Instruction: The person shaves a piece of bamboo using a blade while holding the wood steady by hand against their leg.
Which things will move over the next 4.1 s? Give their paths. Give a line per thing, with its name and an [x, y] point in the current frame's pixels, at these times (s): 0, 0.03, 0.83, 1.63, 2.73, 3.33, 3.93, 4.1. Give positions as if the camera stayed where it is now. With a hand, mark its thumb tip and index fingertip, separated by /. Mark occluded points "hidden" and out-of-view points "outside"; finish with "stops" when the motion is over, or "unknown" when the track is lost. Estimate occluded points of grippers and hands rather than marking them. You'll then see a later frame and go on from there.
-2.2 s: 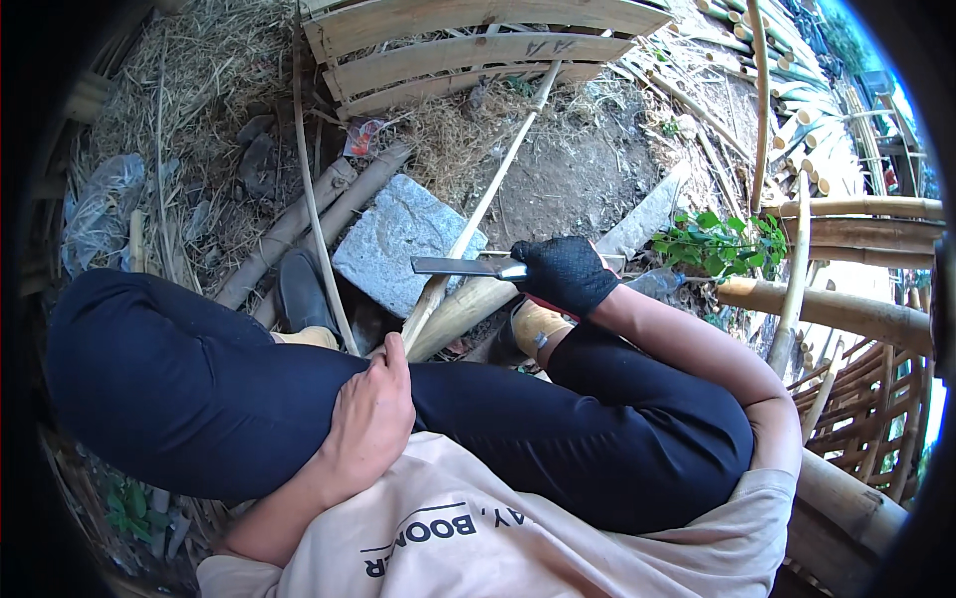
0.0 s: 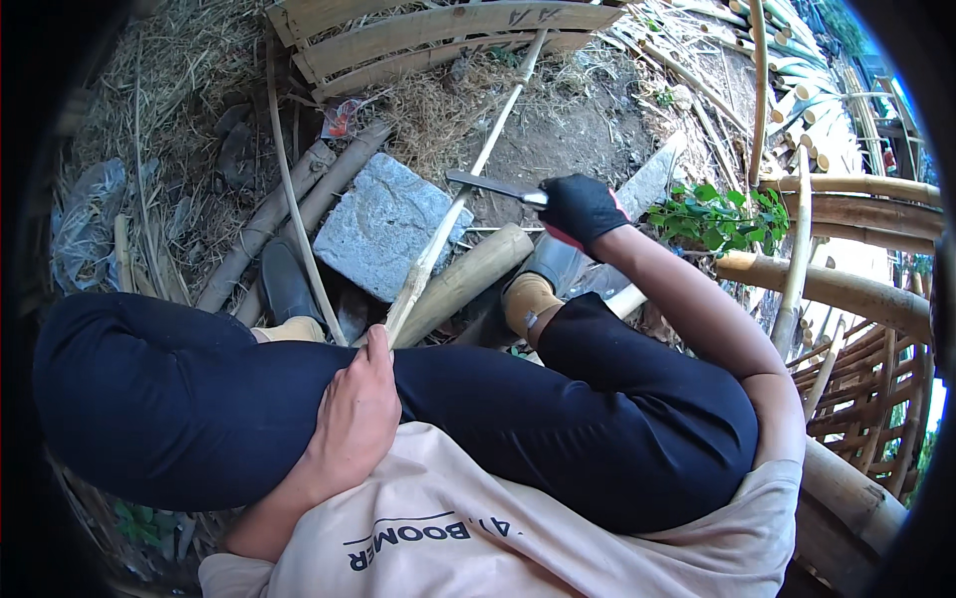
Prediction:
metal knife with flat blade: [508, 190] [520, 186] [463, 239] [467, 239] [475, 236] [554, 151] [463, 245] [467, 247]
right hand: [541, 217]/[544, 208] [553, 207]/[556, 198] [500, 262]/[504, 247] [515, 247]/[516, 232] [509, 254]/[513, 245] [576, 185]/[585, 178] [503, 270]/[513, 255] [516, 262]/[517, 247]

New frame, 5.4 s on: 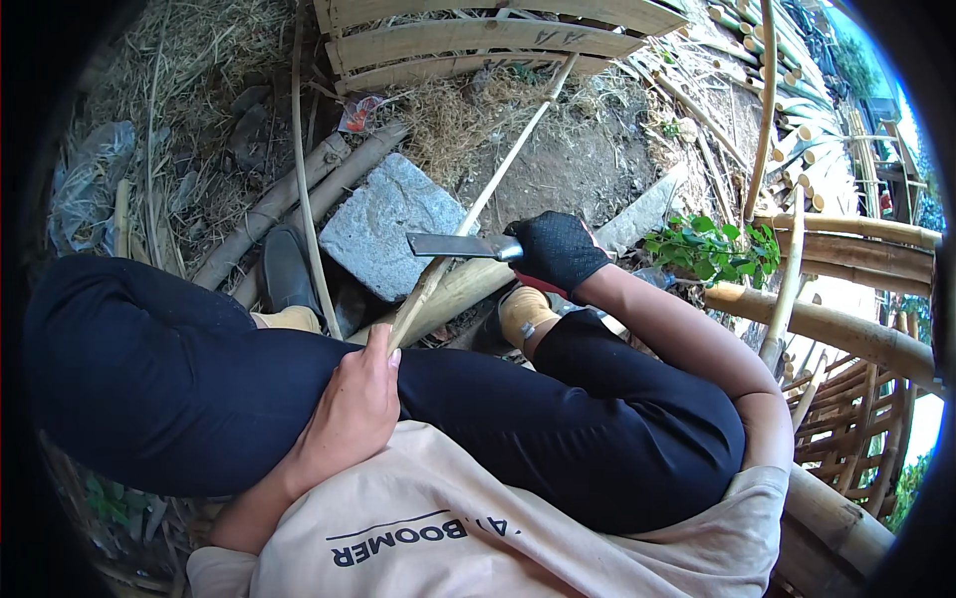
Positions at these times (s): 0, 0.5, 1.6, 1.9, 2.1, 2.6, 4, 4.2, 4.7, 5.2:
long pale bamboo strip: [476, 211] [474, 210] [474, 193] [449, 201] [443, 201] [454, 193] stops
metal knife with flat blade: [474, 247] [556, 179] [530, 210] [510, 228] [472, 238] [453, 247] [444, 209] [449, 216] [451, 213] [461, 211]
left hand: [394, 357]/[390, 344] [392, 357]/[391, 343] [378, 329]/[376, 320] [368, 333]/[368, 327] [371, 326]/[367, 320] [373, 326]/[367, 306] [374, 338]/[368, 313] stops
right hand: [515, 260]/[518, 250] [582, 211]/[592, 206] [567, 238]/[572, 219] [544, 262]/[551, 242] [498, 274]/[502, 255] [484, 261]/[483, 254] [469, 240]/[479, 231] [471, 245]/[484, 240] [486, 230]/[496, 224] [485, 235]/[497, 229]

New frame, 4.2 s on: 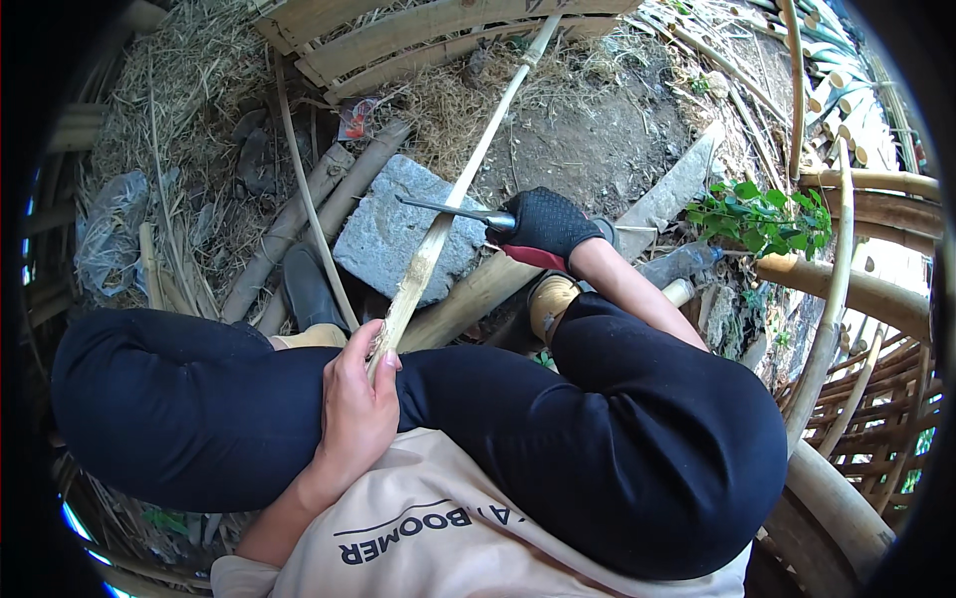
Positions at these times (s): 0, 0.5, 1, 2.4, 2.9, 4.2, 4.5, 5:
long pale bamboo strip: [457, 193] [453, 191] [458, 192] [471, 191] [461, 188] [464, 196] [468, 197] [480, 198]
metal knife with flat blade: [463, 212] [467, 207] [476, 205] [489, 198] [485, 191] [491, 193] [547, 147] [534, 158]
left hand: [386, 355]/[379, 326] [385, 353]/[377, 322] [386, 358]/[377, 327] [394, 357]/[386, 332] [388, 356]/[385, 338] [391, 363]/[386, 337] [393, 365]/[389, 338] [404, 359]/[401, 334]
right hand: [490, 240]/[506, 232] [507, 221]/[518, 213] [504, 227]/[518, 219] [508, 224]/[521, 217] [522, 205]/[524, 196] [525, 202]/[536, 199] [558, 182]/[573, 176] [538, 219]/[527, 221]

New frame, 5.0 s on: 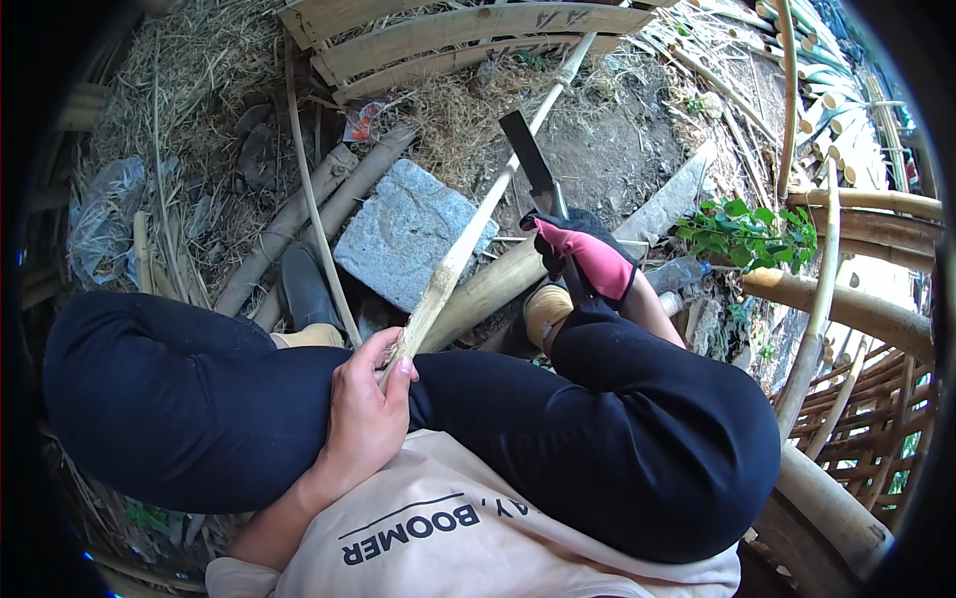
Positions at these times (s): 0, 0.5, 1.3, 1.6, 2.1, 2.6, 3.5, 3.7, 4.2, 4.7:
long pale bamboo strip: [487, 206] [488, 205] [493, 204] [488, 200] [466, 199] [468, 200] [478, 198] [485, 200] [484, 201] [475, 200]
metal knife with flat blade: [536, 170] [549, 166] [500, 221] [494, 219] [496, 209] [483, 216] [484, 191] [481, 223] [485, 235] [508, 193]
right hand: [538, 229]/[526, 231] [551, 243]/[534, 238] [530, 249]/[545, 238] [540, 244]/[545, 221] [533, 245]/[547, 223] [516, 249]/[533, 231] [505, 234]/[512, 211] [502, 261]/[510, 241] [509, 259]/[513, 248] [530, 216]/[534, 214]

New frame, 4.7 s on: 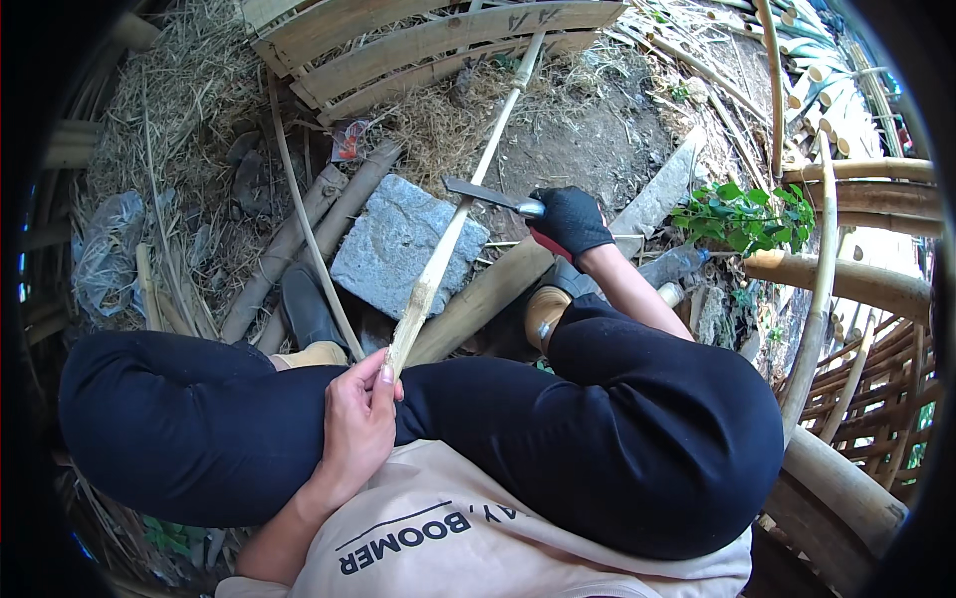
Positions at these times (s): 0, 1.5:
right hand: [521, 220]/[526, 218] [520, 205]/[521, 199]

